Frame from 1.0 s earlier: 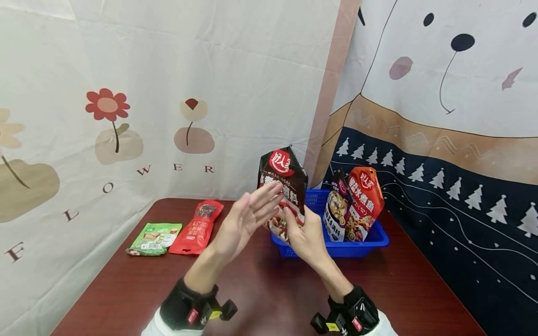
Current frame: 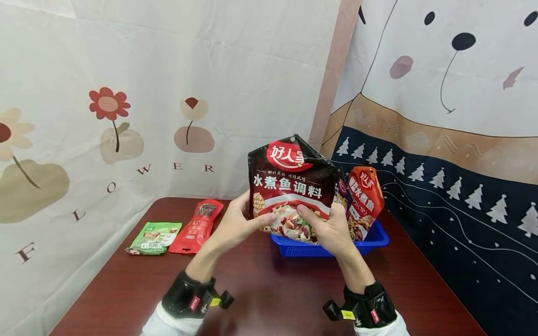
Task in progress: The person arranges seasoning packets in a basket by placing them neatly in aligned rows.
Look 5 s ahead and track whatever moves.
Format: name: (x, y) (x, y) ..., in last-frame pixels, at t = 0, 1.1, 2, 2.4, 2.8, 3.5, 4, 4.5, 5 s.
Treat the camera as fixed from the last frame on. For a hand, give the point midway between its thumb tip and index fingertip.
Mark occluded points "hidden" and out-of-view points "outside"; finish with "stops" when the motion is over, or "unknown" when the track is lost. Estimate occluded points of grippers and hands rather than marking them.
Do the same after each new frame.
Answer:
black and dark red fish seasoning packet: (292, 189) (297, 207) (299, 215) (308, 209) (321, 198) (334, 193) (335, 193) (327, 199) (322, 207)
left hand: (274, 203) (276, 214) (280, 222) (281, 212) (280, 209) (298, 241) (296, 247) stops
right hand: (303, 201) (321, 198) (319, 203) (327, 194) (341, 189) (353, 185) (353, 187) (342, 196) (334, 204)

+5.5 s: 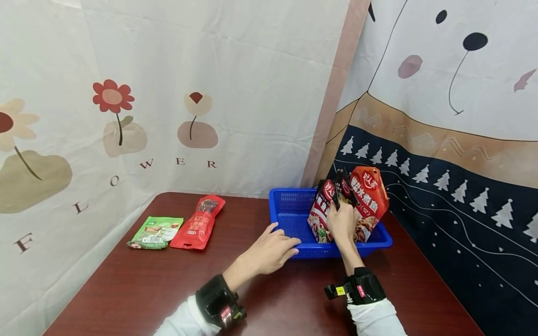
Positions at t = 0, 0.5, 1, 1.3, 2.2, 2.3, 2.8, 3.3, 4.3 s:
right hand: (334, 209) (333, 209) (335, 209) (333, 205) (332, 206) (330, 214) (331, 221) (331, 222) (329, 201)

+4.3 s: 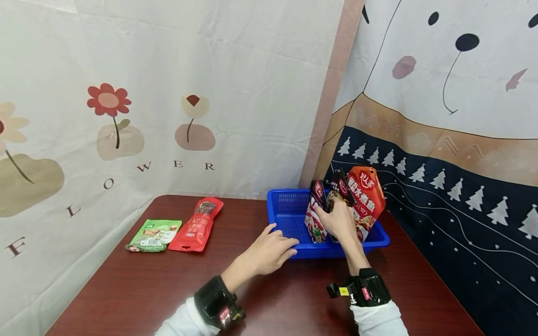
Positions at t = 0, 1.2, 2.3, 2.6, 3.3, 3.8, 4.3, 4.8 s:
red dried chili pouch: (198, 225) (198, 225) (198, 225) (204, 221) (203, 222) (217, 200) (252, 200) (259, 204)
left hand: (299, 250) (291, 236) (205, 216) (201, 224) (201, 223) (216, 204) (246, 206) (256, 210)
right hand: (326, 202) (322, 184) (236, 214) (224, 216) (220, 218) (247, 196) (279, 185) (284, 192)

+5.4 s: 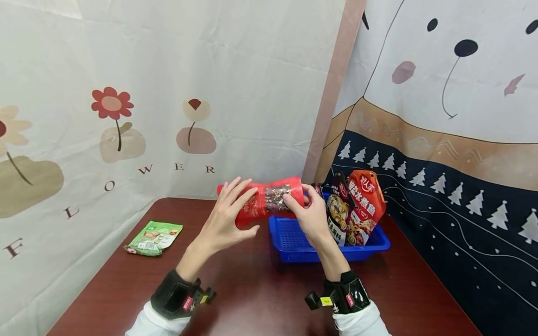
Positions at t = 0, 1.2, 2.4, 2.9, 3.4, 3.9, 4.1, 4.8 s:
red dried chili pouch: (261, 200) (264, 177) (248, 188) (242, 188) (256, 213) (262, 229) (262, 230) (265, 233)
left hand: (258, 208) (242, 190) (235, 186) (234, 187) (254, 208) (263, 226) (264, 227) (266, 230)
right hand: (290, 192) (297, 188) (281, 196) (280, 193) (282, 195) (277, 206) (277, 209) (281, 217)

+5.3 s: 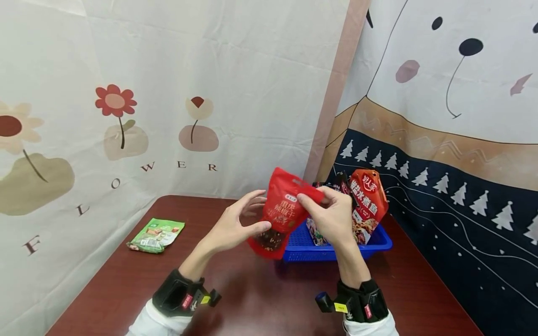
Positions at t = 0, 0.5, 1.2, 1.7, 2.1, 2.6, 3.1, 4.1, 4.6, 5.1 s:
red dried chili pouch: (283, 213) (320, 187) (322, 186) (315, 188) (300, 195) (292, 199) stops
left hand: (268, 209) (276, 214) (299, 251) stops
right hand: (304, 195) (347, 179) (350, 178) (336, 183) (314, 186) (300, 184) (302, 188) (302, 188) (298, 180) (290, 175)

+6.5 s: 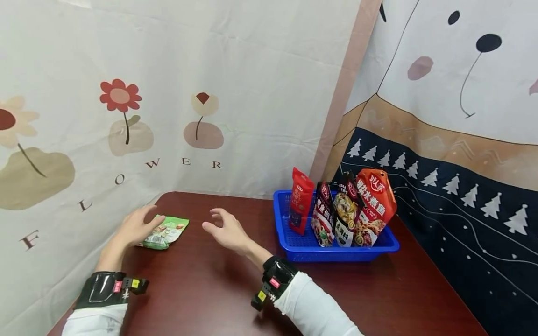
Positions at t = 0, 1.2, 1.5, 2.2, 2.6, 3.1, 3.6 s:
small green seasoning packet: (165, 232) (176, 235) (179, 229) (197, 227) (218, 220) (258, 217) (287, 216)
left hand: (160, 212) (165, 227) (170, 220) (190, 215) (209, 207) (245, 203) (272, 204)
right hand: (205, 218) (195, 229) (202, 222) (211, 224) (233, 220) (273, 216) (303, 213)

